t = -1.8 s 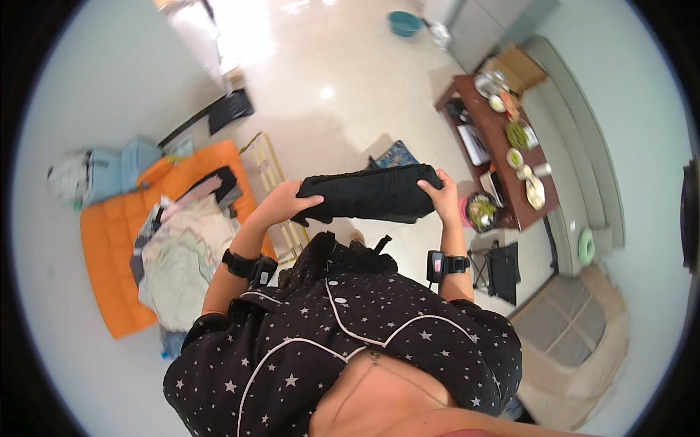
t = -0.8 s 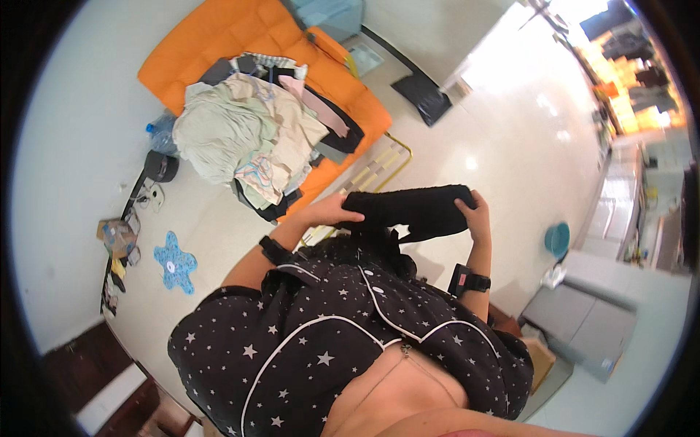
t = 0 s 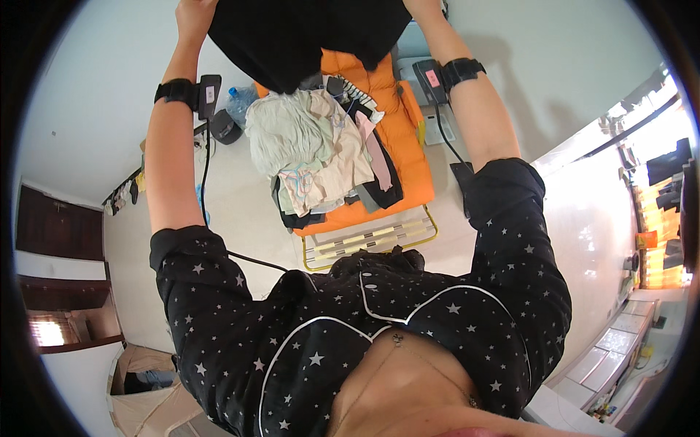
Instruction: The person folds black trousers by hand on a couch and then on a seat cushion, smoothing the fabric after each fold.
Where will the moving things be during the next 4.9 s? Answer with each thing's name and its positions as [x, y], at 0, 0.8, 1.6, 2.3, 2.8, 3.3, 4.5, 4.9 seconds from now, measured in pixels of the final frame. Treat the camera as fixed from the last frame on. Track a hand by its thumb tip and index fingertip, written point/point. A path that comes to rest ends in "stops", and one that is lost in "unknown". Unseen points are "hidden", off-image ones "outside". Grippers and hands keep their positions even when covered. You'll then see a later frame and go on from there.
black trousers: [306, 31] [321, 158] [326, 181] [304, 142] [304, 161] [302, 164] [348, 191] [328, 201]
left hand: outside [327, 232]/[316, 227] [330, 267]/[319, 261] [274, 131]/[261, 124] [279, 206]/[264, 206] [271, 200]/[268, 201] [289, 249]/[287, 252] [280, 267]/[279, 270]
right hand: outside [384, 210]/[394, 197] [390, 254]/[393, 245] [349, 127]/[364, 113] [383, 194]/[391, 196] [384, 175]/[387, 180] [416, 217]/[415, 217] [381, 223]/[383, 222]

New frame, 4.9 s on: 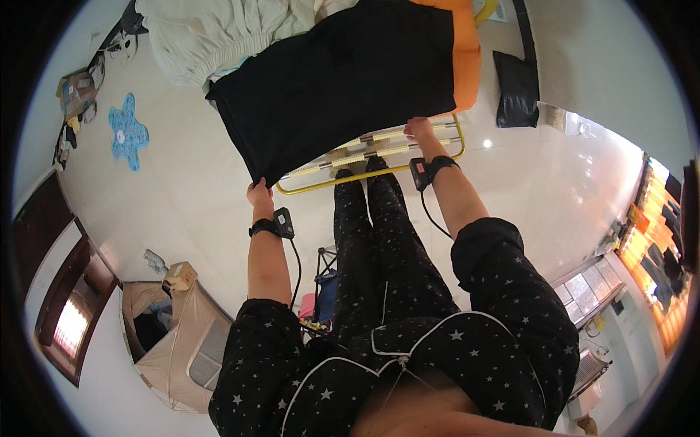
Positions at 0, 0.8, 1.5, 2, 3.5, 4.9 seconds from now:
black trousers: [334, 82] [331, 95] [331, 95] [337, 96] [368, 68] [396, 63]
left hand: [262, 175]/[261, 178] [320, 123]/[319, 119] [273, 92]/[273, 84] [267, 132]/[261, 144] [339, 160]/[329, 153] [377, 56]/[378, 46]
right hand: [408, 120]/[410, 117] [355, 100]/[360, 80] [317, 72]/[318, 47] [329, 90]/[325, 72] [283, 80]/[284, 56] [429, 82]/[452, 77]

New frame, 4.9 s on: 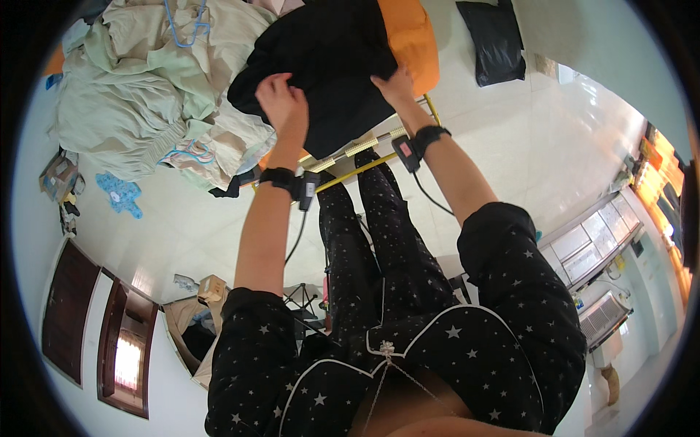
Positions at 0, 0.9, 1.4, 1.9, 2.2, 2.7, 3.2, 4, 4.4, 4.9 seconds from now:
black trousers: [328, 71] [312, 80] [327, 67] [317, 77] [323, 65] [330, 73] [356, 190] [309, 429] [279, 393] [269, 378]
left hand: [293, 86]/[290, 76] [262, 118]/[269, 107] [277, 120]/[278, 112] [265, 82]/[263, 77] [280, 72]/[275, 64] [268, 113]/[258, 99] [227, 219]/[225, 212] [280, 409]/[274, 407] [263, 372]/[253, 372] [281, 374]/[274, 377]
right hand: [373, 77]/[401, 61] [359, 87]/[365, 66] [293, 83]/[292, 75] [324, 79]/[327, 72] [319, 88]/[326, 82] [331, 118]/[331, 112] [438, 174]/[434, 170] [266, 433]/[259, 435] [244, 386]/[239, 386] [225, 354]/[230, 356]

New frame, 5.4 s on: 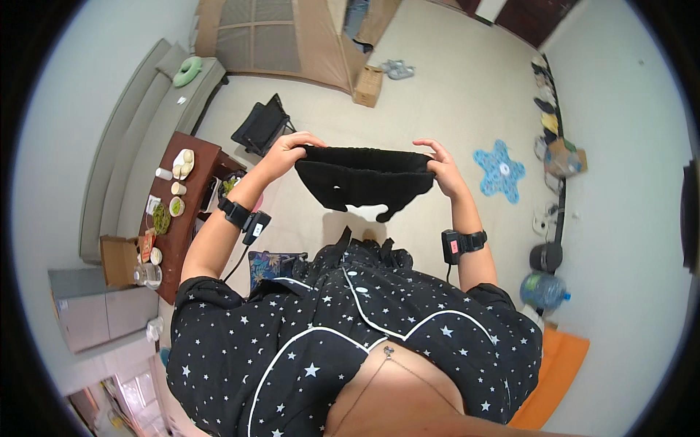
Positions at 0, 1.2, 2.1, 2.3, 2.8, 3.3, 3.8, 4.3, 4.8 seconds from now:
black trousers: [364, 180] [348, 80] [306, 50] [288, 40] [245, 55] [204, 77] [184, 109] [193, 114] [193, 114]
crumpled white tissue: [182, 101] [182, 101] [182, 101] [182, 101] [182, 101] [182, 101] [182, 101] [182, 101] [207, 85]
left hand: [304, 155]/[324, 148] [312, 50]/[315, 48] [272, 32]/[270, 32] [257, 23]/[255, 24] [236, 22]/[227, 28] [190, 34]/[187, 34] [159, 100]/[157, 108] [206, 99]/[210, 100] [222, 100]/[225, 102]
right hand: [430, 169]/[416, 144] [379, 37]/[375, 32] [311, 2]/[309, 2] outside [229, 19]/[225, 22] [212, 57]/[205, 65] [169, 70]/[168, 73] [213, 90]/[216, 91] [228, 99]/[234, 95]

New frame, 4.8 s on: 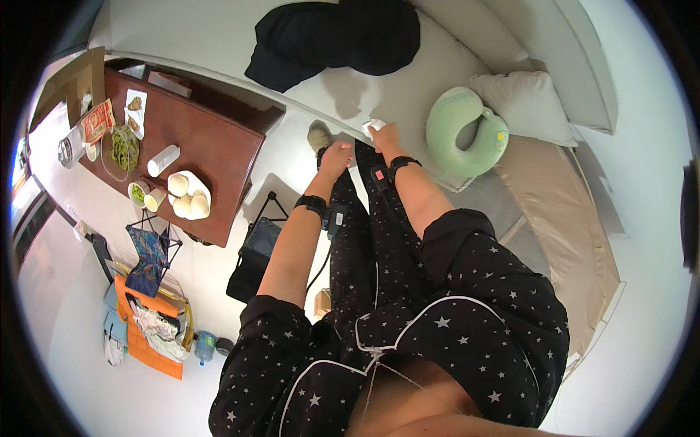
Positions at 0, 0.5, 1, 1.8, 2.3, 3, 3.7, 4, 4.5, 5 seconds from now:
black trousers: [334, 38] [334, 38] [334, 38] [334, 38] [334, 38] [334, 38] [336, 54] [326, 56] [269, 83] [197, 18]
crumpled white tissue: [372, 128] [362, 129] [304, 182] [214, 264] [200, 256] hidden hidden hidden hidden hidden
left hand: [346, 150]/[348, 148] [322, 178]/[324, 179] [293, 172]/[311, 170] [207, 255]/[211, 252] [221, 247]/[225, 240] [228, 190]/[236, 186] [286, 136]/[290, 133] [260, 139]/[266, 138] [249, 59]/[257, 55] unknown
right hand: [369, 129]/[386, 126] [368, 129]/[375, 127] [309, 179]/[315, 179] [204, 248]/[207, 245] [240, 220]/[244, 215] [287, 188]/[291, 187] [363, 43]/[397, 22] [335, 64]/[347, 46] [251, 123]/[245, 101] outside

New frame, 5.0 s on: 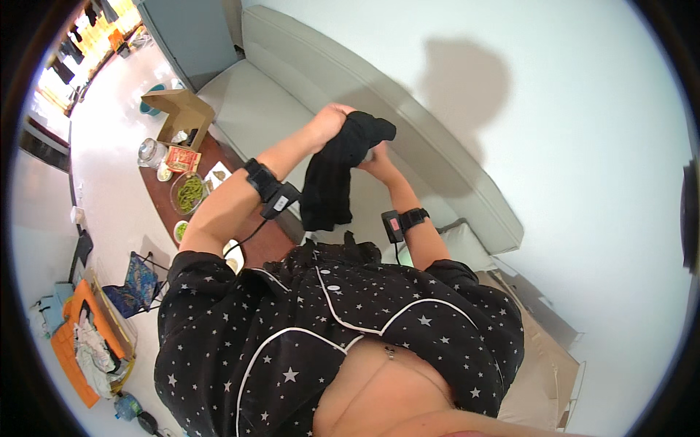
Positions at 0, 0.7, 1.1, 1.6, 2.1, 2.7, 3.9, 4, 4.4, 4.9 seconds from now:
black trousers: [337, 164] [345, 182] [341, 177] [332, 191] [323, 171] [348, 191] [253, 43] [269, 48] [293, 119] [299, 138]
left hand: [351, 124]/[365, 124] [326, 139]/[329, 158] [330, 163]/[331, 171] [337, 159]/[347, 157] [269, 132]/[278, 124] [302, 189]/[307, 185] [189, 52]/[186, 51] [213, 76]/[208, 72] [311, 185]/[302, 175] [298, 202]/[296, 203]
right hand: [356, 158]/[369, 130] [370, 149]/[367, 143] [360, 150]/[366, 141] [355, 163]/[355, 139] [369, 134]/[364, 128] [405, 201]/[407, 191] [313, 2]/outside [329, 25]/[331, 17] [382, 129]/[379, 121] [371, 166]/[365, 162]

